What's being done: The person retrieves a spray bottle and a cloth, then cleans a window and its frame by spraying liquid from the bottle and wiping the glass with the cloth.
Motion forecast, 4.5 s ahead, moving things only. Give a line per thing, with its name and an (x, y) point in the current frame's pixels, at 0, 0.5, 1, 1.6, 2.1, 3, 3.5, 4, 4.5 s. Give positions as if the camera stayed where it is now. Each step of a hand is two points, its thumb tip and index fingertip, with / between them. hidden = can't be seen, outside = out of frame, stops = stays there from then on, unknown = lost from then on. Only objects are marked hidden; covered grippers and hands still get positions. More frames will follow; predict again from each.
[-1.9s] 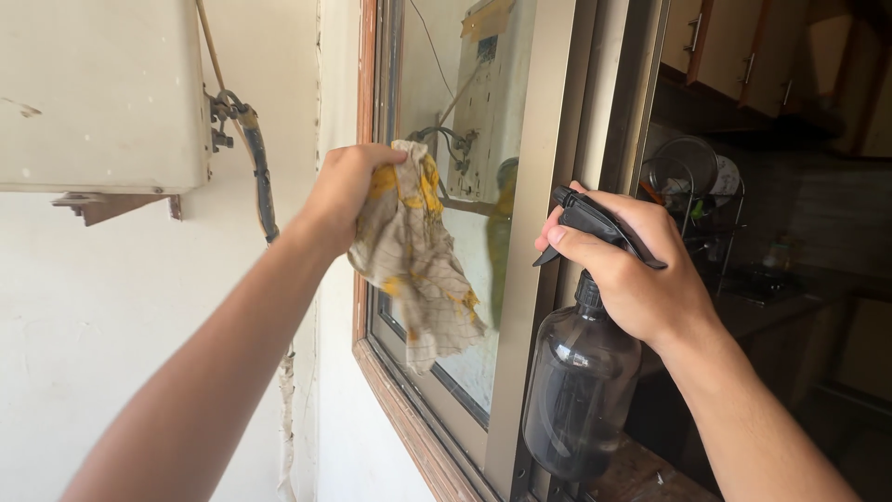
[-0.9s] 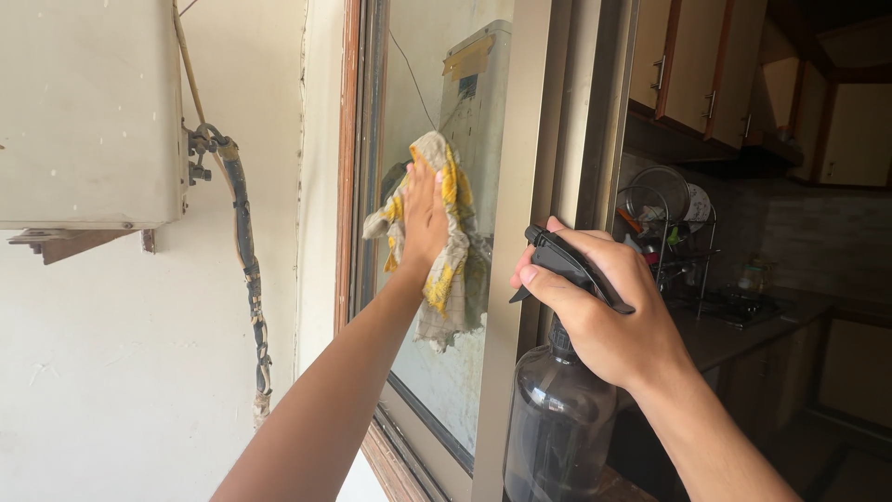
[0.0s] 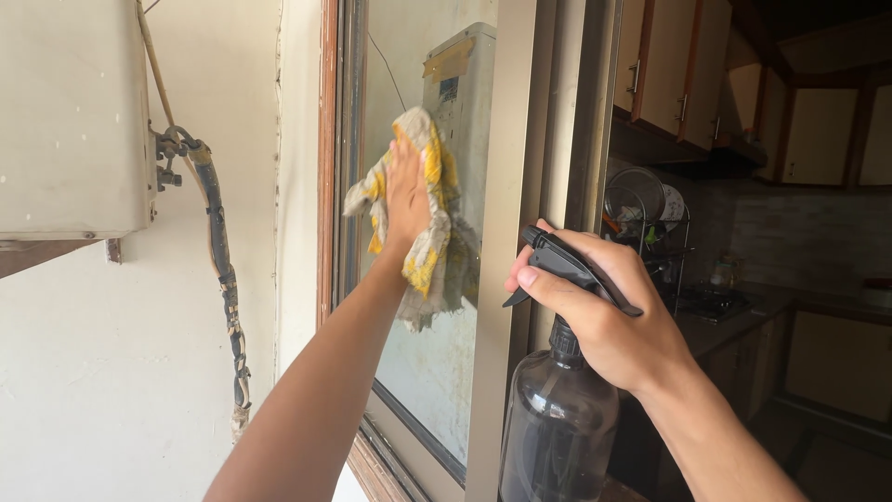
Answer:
beige and yellow checked cloth: (418, 216) (422, 313) (411, 214) (453, 268) (435, 167) (420, 240) (484, 152) (477, 115) (498, 278)
dark translucent spray bottle: (562, 402) (561, 411) (555, 405) (558, 398) (562, 393) (555, 395) (663, 375) (666, 394) (666, 393)
left hand: (419, 164)/(411, 137) (426, 263)/(406, 239) (416, 168)/(414, 136) (475, 204)/(456, 175) (474, 105)/(451, 73) (469, 192)/(452, 158) (605, 182)/(607, 115) (567, 188)/(589, 120) (533, 280)/(586, 242)
right hand: (530, 273)/(520, 290) (527, 273)/(516, 286) (519, 271)/(509, 285) (532, 261)/(518, 275) (538, 254)/(523, 272) (521, 256)/(514, 273) (640, 215)/(610, 222) (624, 259)/(601, 269) (629, 249)/(604, 257)

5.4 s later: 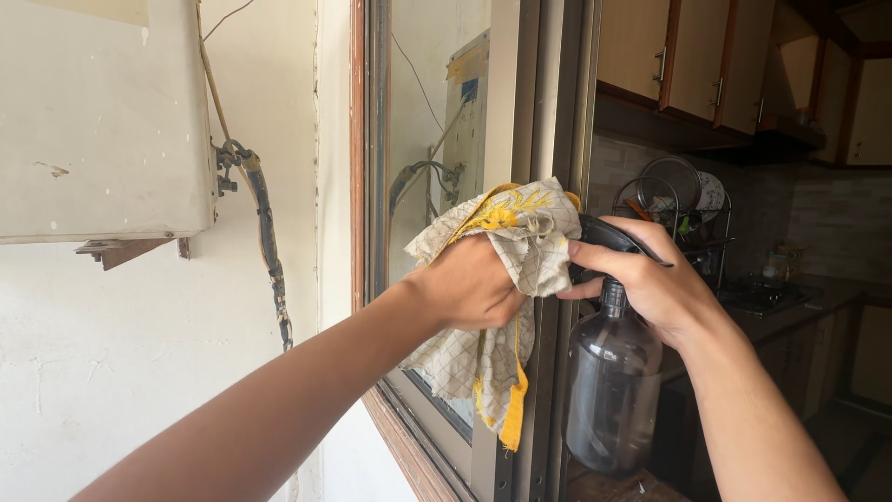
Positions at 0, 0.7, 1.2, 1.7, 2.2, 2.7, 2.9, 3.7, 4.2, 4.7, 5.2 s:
beige and yellow checked cloth: (499, 286) (501, 207) (503, 219) (498, 208) (505, 273) (481, 204) (483, 174) (493, 277) (493, 271) (482, 270) (475, 278)
dark translucent spray bottle: (613, 363) (606, 356) (606, 350) (607, 350) (609, 345) (633, 336) (629, 332) (591, 370) (598, 371) (605, 388) (575, 381)
sliding glass window panel with metal frame: (544, 153) (544, 153) (544, 153) (544, 153) (544, 153) (544, 153) (544, 153) (544, 153) (552, 117) (543, 161) (494, 173)
left hand: (519, 285)/(525, 275) (521, 186)/(523, 175) (529, 205)/(540, 190) (528, 183)/(539, 156) (534, 265)/(536, 259) (518, 181)/(523, 162) (527, 139)/(535, 124) (531, 267)/(537, 250) (518, 258)/(531, 242) (551, 242)/(539, 213) (520, 247)/(509, 187)
right hand: (572, 246)/(560, 244) (559, 238)/(551, 253) (564, 222)/(550, 243) (563, 222)/(548, 238) (565, 219)/(555, 239) (592, 205)/(582, 220) (599, 200)/(586, 219) (551, 262)/(584, 241) (536, 269)/(595, 253) (549, 278)/(594, 266) (551, 276)/(584, 271)

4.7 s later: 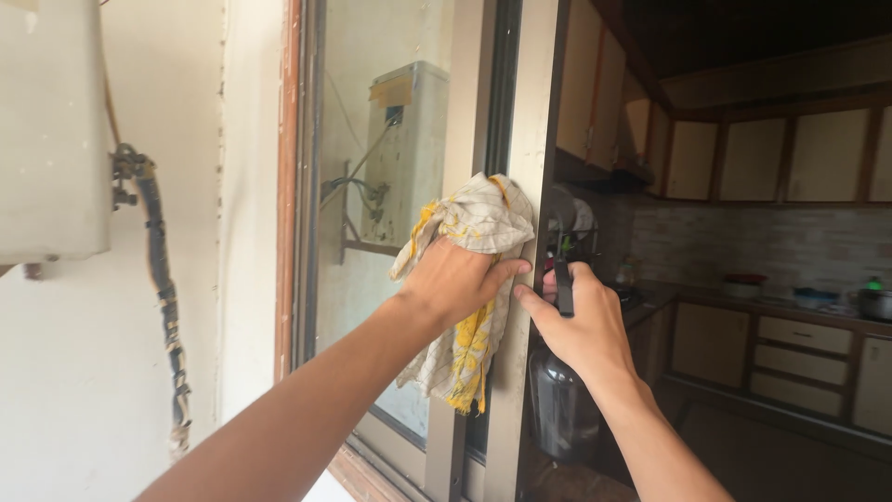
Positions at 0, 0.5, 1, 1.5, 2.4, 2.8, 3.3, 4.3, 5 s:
beige and yellow checked cloth: (464, 286) (452, 293) (485, 266) (508, 250) (427, 271) (449, 263) (579, 209) (498, 278) (482, 228)
dark translucent spray bottle: (566, 379) (546, 375) (547, 381) (554, 382) (548, 404) (558, 382) (641, 357) (646, 377) (602, 347)
sliding glass window panel with metal frame: (516, 195) (457, 200) (492, 172) (508, 192) (478, 197) (477, 191) (555, 180) (583, 140) (583, 140)
left hand: (525, 262)/(511, 238) (496, 266)/(482, 214) (527, 244)/(522, 201) (567, 215)/(555, 174) (457, 238)/(448, 214) (491, 237)/(488, 207) (627, 173)/(615, 136) (536, 245)/(520, 224) (523, 219)/(507, 203)
right hand: (520, 291)/(551, 281) (521, 290)/(547, 286) (527, 287)/(538, 283) (530, 303)/(537, 302) (524, 334)/(531, 317) (542, 317)/(558, 313) (605, 281)/(616, 273) (610, 313)/(621, 313) (575, 292)/(587, 290)

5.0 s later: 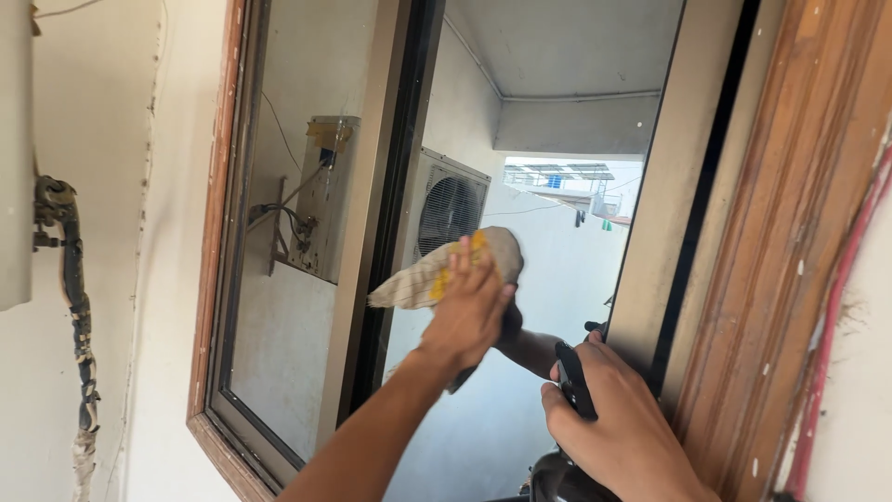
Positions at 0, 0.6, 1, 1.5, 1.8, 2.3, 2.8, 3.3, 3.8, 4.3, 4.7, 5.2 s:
beige and yellow checked cloth: (457, 286) (520, 306) (483, 315) (413, 321) (411, 316) (431, 300) (448, 313) (533, 258) (506, 250) (512, 255) (525, 258) (450, 331)
dark translucent spray bottle: (571, 467) (594, 448) (587, 434) (617, 448) (644, 434) (625, 421) (624, 416) (615, 402) (581, 415) (611, 446) (591, 447) (601, 440)
left hand: (503, 285)/(491, 259) (584, 300)/(579, 265) (534, 280)/(514, 239) (454, 279)/(449, 266) (454, 280)/(447, 266) (475, 258)/(468, 237) (480, 260)/(476, 244) (557, 190)/(557, 173) (570, 226)/(558, 194) (522, 234)/(522, 200) (519, 214)/(523, 187) (443, 224)/(463, 236)
right hand: (548, 389)/(564, 386) (568, 356)/(581, 363) (571, 307)/(578, 314) (565, 320)/(580, 326) (586, 303)/(591, 304) (567, 293)/(581, 313) (579, 295)/(585, 319) (567, 281)/(596, 309) (538, 305)/(575, 339) (573, 343)/(592, 356) (565, 352)/(593, 349) (572, 327)/(612, 351)

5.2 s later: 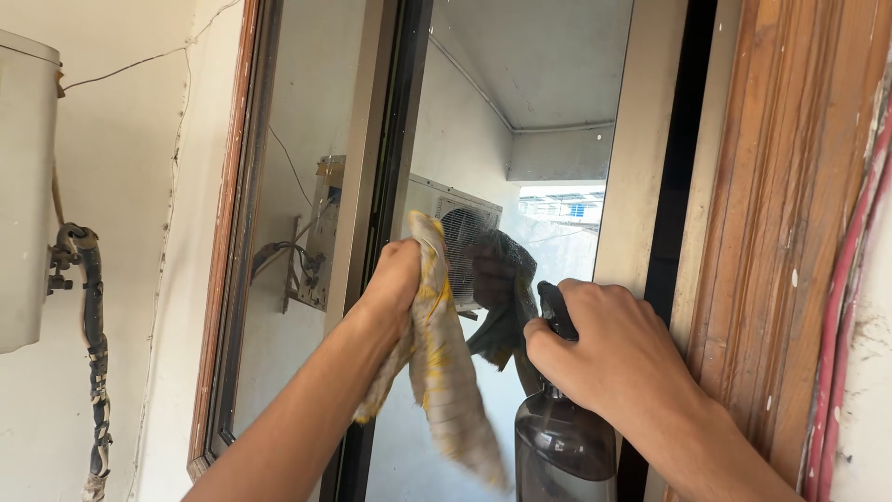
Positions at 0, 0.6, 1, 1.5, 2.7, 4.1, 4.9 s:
beige and yellow checked cloth: (435, 342) (343, 361) (388, 296) (518, 402) (600, 389) (534, 340) (545, 332)
dark translucent spray bottle: (564, 432) (556, 412) (551, 407) (575, 408) (401, 339) (390, 347) (374, 341)
left hand: (422, 242)/(441, 251) (390, 286)/(390, 323) (396, 240)/(427, 259) (591, 379)/(580, 343) (426, 357)/(401, 304) (399, 300)/(397, 304) (411, 272)/(407, 285)
right hand: (533, 327)/(573, 347) (521, 285)/(549, 313) (517, 286)/(526, 301) (535, 267)/(543, 256) (609, 306)/(543, 274) (551, 246)/(551, 207) (548, 257)/(545, 218)

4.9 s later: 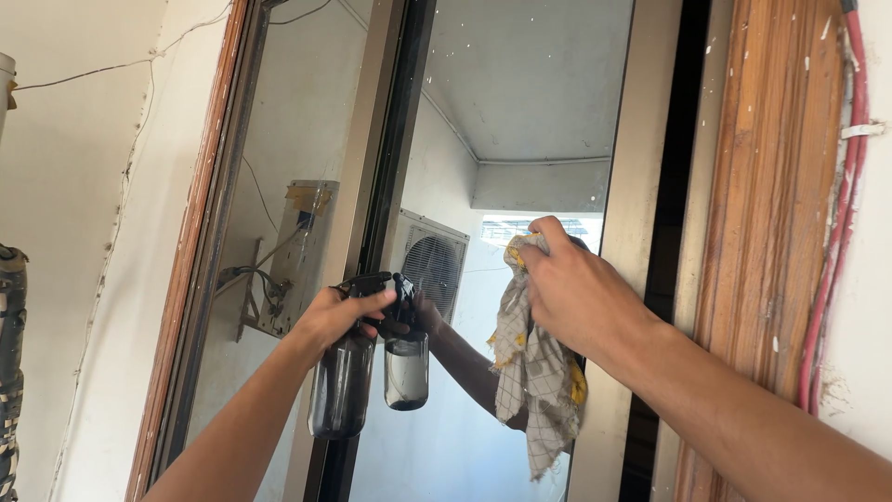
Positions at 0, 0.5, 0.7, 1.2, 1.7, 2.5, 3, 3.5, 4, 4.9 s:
beige and yellow checked cloth: (537, 356) (540, 323) (506, 354) (566, 260) (506, 383) (480, 375) (552, 290) (499, 369) (538, 274) (596, 266)
dark translucent spray bottle: (341, 370) (347, 368) (348, 365) (351, 374) (344, 382) (343, 382) (347, 385) (352, 383) (359, 379) (406, 379)
left hand: (385, 297)/(376, 309) (386, 310)/(377, 309) (382, 312)/(369, 312) (384, 313)/(375, 312) (378, 314)/(373, 320) (375, 312)/(372, 316) (381, 312)/(380, 306) (384, 311)/(384, 305) (390, 309)/(387, 307) (430, 308)/(427, 302)
right hand: (541, 289)/(534, 254) (537, 282)/(523, 219) (495, 321)/(483, 273) (580, 232)/(549, 181) (490, 367)/(471, 319) (453, 364)/(441, 300) (535, 254)/(533, 200) (467, 350)/(464, 287) (518, 241)/(517, 195) (569, 235)/(571, 183)

